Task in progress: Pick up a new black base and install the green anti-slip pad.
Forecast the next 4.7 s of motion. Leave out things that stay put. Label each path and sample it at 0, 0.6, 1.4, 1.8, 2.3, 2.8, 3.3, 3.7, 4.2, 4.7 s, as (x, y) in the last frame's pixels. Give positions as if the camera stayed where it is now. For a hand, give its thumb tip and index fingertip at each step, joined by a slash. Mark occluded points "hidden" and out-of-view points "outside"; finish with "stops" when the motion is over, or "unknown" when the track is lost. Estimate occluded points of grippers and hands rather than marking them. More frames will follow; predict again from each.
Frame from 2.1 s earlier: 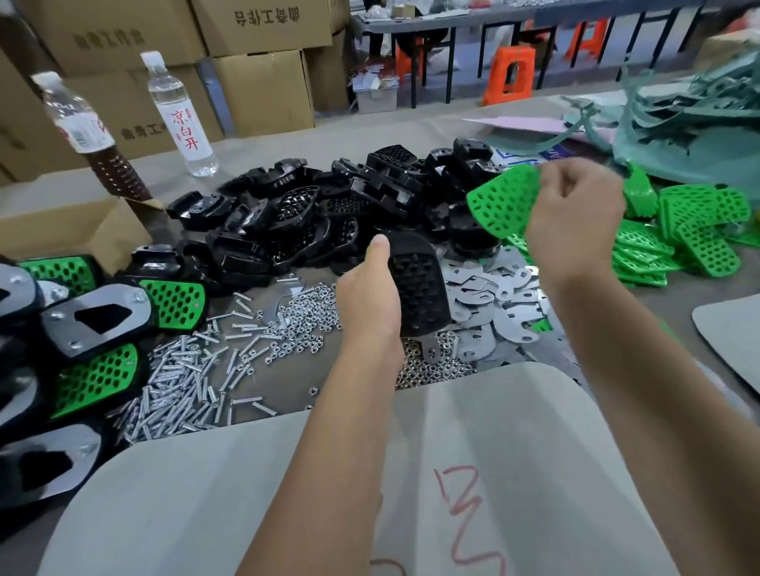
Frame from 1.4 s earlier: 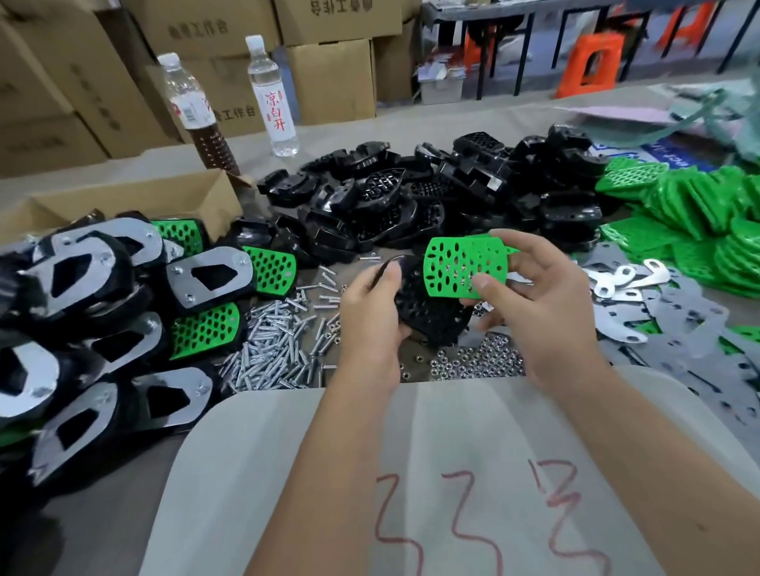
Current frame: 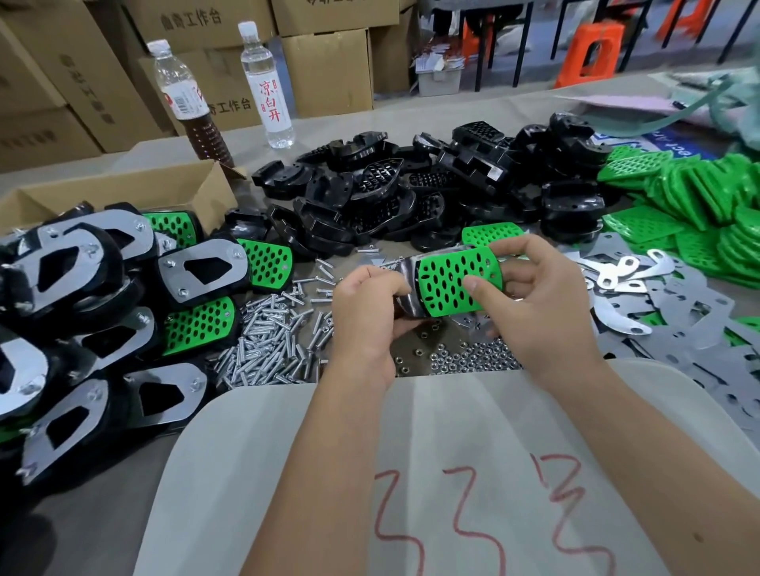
black plastic base: (442, 285) (441, 281) (438, 288) (440, 287) (441, 285) (436, 279) (434, 283) (428, 284) (413, 281) (262, 273)
green perforated anti-slip pad: (458, 281) (455, 278) (450, 285) (456, 285) (455, 282) (449, 276) (446, 281) (439, 282) hidden hidden
left hand: (409, 294)/(402, 290) (412, 294)/(402, 291) (437, 288)/(425, 280) (434, 278)/(434, 271) (430, 263)/(431, 270) (420, 257)/(430, 265) (418, 258)/(424, 266) (411, 258)/(420, 268) (390, 234)/(410, 263) (254, 277)/(243, 269)
right hand: (468, 274)/(489, 256) (465, 269)/(479, 250) (458, 273)/(483, 269) (462, 280)/(463, 260) (467, 278)/(464, 258) (468, 276)/(455, 262) (473, 271)/(452, 263) (466, 298)/(447, 272) (455, 299)/(429, 265) (310, 316)/(332, 294)

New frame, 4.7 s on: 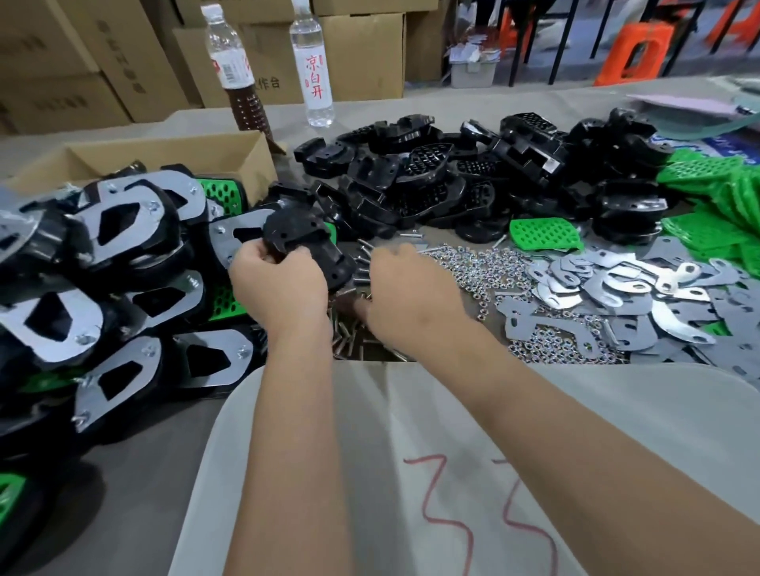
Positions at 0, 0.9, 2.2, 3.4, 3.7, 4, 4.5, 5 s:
black plastic base: (309, 247) (427, 255) (435, 290) (494, 269) (492, 272) stops
green perforated anti-slip pad: hidden hidden (441, 307) (494, 282) (492, 285) stops
silver screw: hidden (473, 241) (455, 247) hidden hidden hidden hidden hidden
left hand: (300, 251)/(293, 241) (422, 242)/(437, 225) (436, 229)/(409, 245) (364, 288)/(366, 271) (355, 278)/(357, 267) (410, 255)/(425, 252) (394, 291)/(384, 293) (388, 293)/(388, 299)
right hand: (354, 295)/(376, 274) (486, 236)/(488, 245) (459, 255)/(467, 269) (509, 243)/(511, 250) (507, 244)/(508, 252) (507, 242)/(510, 251) (500, 238)/(510, 258) (500, 240)/(502, 259)

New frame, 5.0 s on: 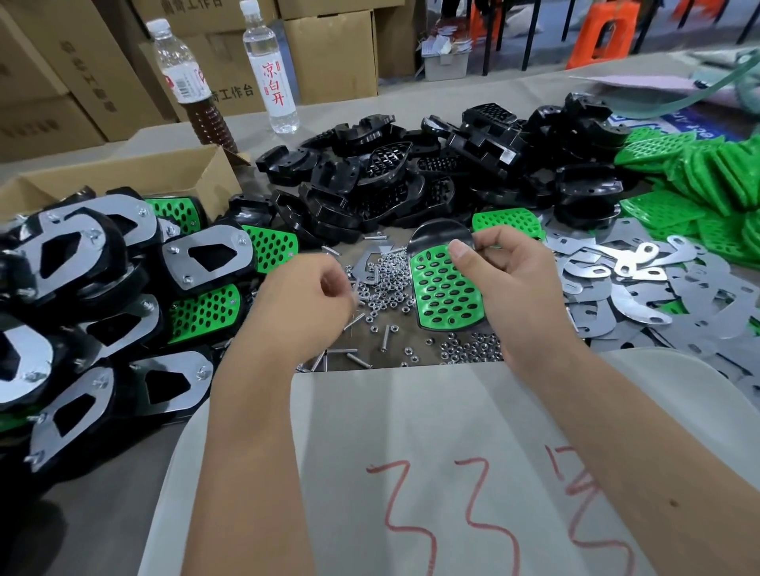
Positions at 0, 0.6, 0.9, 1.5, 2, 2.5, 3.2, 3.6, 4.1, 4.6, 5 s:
black plastic base: (445, 276) (443, 276) (446, 279) (445, 275) (450, 272) (452, 268) (460, 255) (465, 250) (475, 237) (475, 235) (472, 223)
green perforated anti-slip pad: (448, 287) (445, 288) (445, 291) (446, 289) (453, 285) (452, 280) (455, 267) (458, 261) (464, 247) (465, 242) (450, 210)
silver screw: hidden (413, 259) hidden hidden hidden (427, 250) (445, 231) (451, 223) (467, 207) (471, 204) (486, 214)
left hand: (350, 300)/(348, 306) (397, 253)/(404, 256) (418, 257)/(420, 263) (423, 241)/(400, 236) (436, 242)/(439, 247) (401, 275)/(367, 288) (408, 298)/(405, 303) (420, 299)/(416, 311) (448, 266)/(433, 266) (443, 264)/(438, 254) (473, 221)/(472, 218)
right hand: (449, 239)/(456, 257) (450, 240)/(459, 254) (453, 245)/(471, 265) (454, 241)/(455, 244) (460, 239)/(457, 243) (463, 236)/(464, 247) (478, 228)/(484, 239) (487, 225)/(497, 239) (496, 222)/(509, 231) (495, 224)/(505, 229) (468, 240)/(484, 233)

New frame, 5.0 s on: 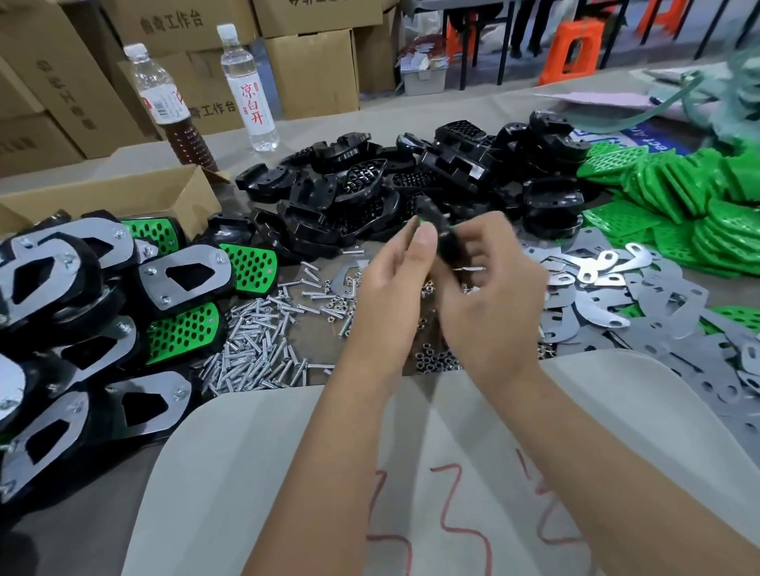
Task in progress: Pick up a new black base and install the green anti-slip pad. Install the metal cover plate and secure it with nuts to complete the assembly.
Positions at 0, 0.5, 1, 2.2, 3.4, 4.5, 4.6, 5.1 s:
black plastic base: (439, 238) (468, 274) (518, 290) (430, 292) (424, 283) (426, 288) stops
silver screw: hidden (445, 262) (491, 265) (416, 272) (396, 263) (408, 272) stops
silver screw: (454, 228) (472, 239) (527, 254) hidden (432, 250) hidden hidden (442, 265)
silver screw: hidden (509, 297) (548, 317) hidden (443, 314) (435, 337) stops
curved metal cover plate: hidden hidden (679, 287) (455, 291) (493, 256) (445, 293) stops
left hand: (439, 236)/(441, 232) (472, 281)/(471, 258) (518, 299)/(522, 277) (435, 295)/(428, 277) (429, 288)/(405, 264) stops
right hand: (436, 254)/(450, 247) (560, 245)/(549, 247) (703, 234)/(708, 252) (451, 271)/(467, 254) (498, 237)/(514, 236) (441, 271)/(461, 272) (440, 272)/(455, 274) (443, 278)/(461, 267)

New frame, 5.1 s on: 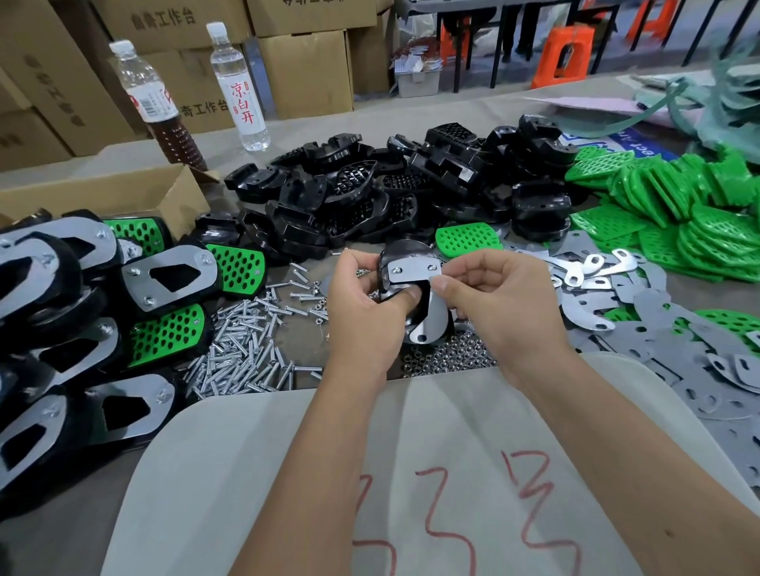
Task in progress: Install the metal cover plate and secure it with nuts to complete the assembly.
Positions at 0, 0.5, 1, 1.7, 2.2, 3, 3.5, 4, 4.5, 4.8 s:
black plastic base: (414, 292) (413, 287) (430, 267) (433, 275) (432, 266) (426, 258) (416, 262) (415, 267) stops
silver screw: (398, 271) (389, 266) hidden hidden hidden hidden hidden hidden (395, 253) (393, 253)
silver screw: (431, 267) (420, 258) hidden hidden hidden hidden hidden hidden (429, 240) (426, 239)
silver screw: (422, 337) (422, 325) (443, 306) (447, 308) (445, 308) (440, 303) (432, 307) (433, 311) stops
curved metal cover plate: (433, 295) (427, 284) (449, 264) (451, 268) (450, 265) (447, 257) (439, 262) (437, 266) stops
left hand: (415, 294)/(390, 270) (418, 287)/(385, 270) (431, 285)/(423, 282) (428, 292)/(414, 299) (432, 288)/(420, 290) (428, 286)/(420, 279) (392, 256)/(407, 260) (392, 267)/(403, 262) (386, 272)/(402, 261) (404, 256)/(395, 263)
right hand: (432, 281)/(449, 269) (429, 285)/(432, 301) (452, 263)/(451, 279) (451, 258)/(452, 279) (454, 257)/(457, 282) (453, 258)/(454, 278) (442, 262)/(444, 278) (438, 262)/(440, 277) stops

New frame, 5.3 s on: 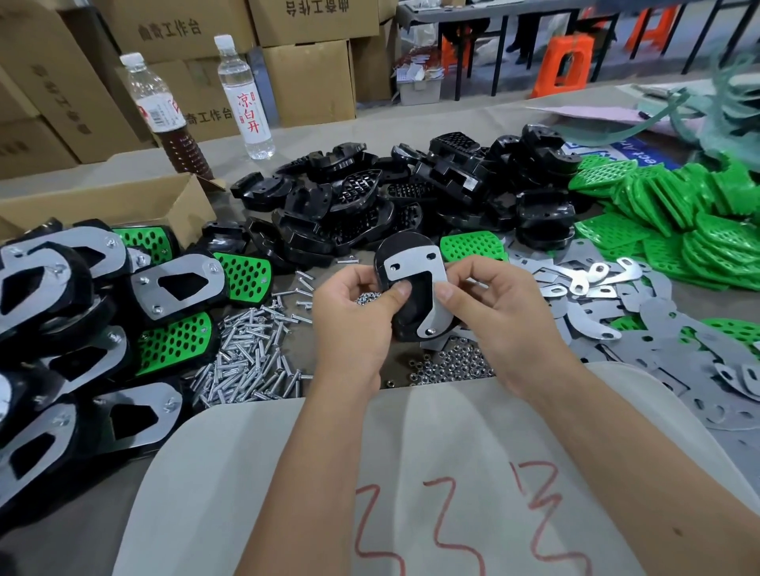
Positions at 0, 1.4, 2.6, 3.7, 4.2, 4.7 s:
black plastic base: (413, 285) (410, 286) (397, 285) (444, 249) (505, 223) (481, 237)
silver screw: (395, 266) (388, 269) (381, 266) (425, 224) (493, 195) (469, 210)
silver screw: (430, 255) (425, 259) (418, 262) (459, 217) (529, 198) (502, 211)
silver screw: (430, 330) (420, 335) (404, 336) (457, 288) (498, 258) (474, 272)
curved metal cover plate: (436, 285) (430, 290) (420, 291) (465, 246) (525, 222) (499, 236)
curved metal cover plate: (447, 336) (447, 336) (447, 336) (447, 336) (474, 348) (432, 347)
left hand: (406, 290)/(397, 276) (405, 286)/(387, 282) (395, 284)/(380, 274) (401, 263)/(408, 273) (458, 339)/(455, 317) (394, 335)/(393, 338)
right hand: (438, 282)/(445, 298) (428, 294)/(438, 303) (418, 295)/(429, 313) (463, 263)/(454, 275) (516, 236)/(510, 257) (494, 248)/(483, 264)

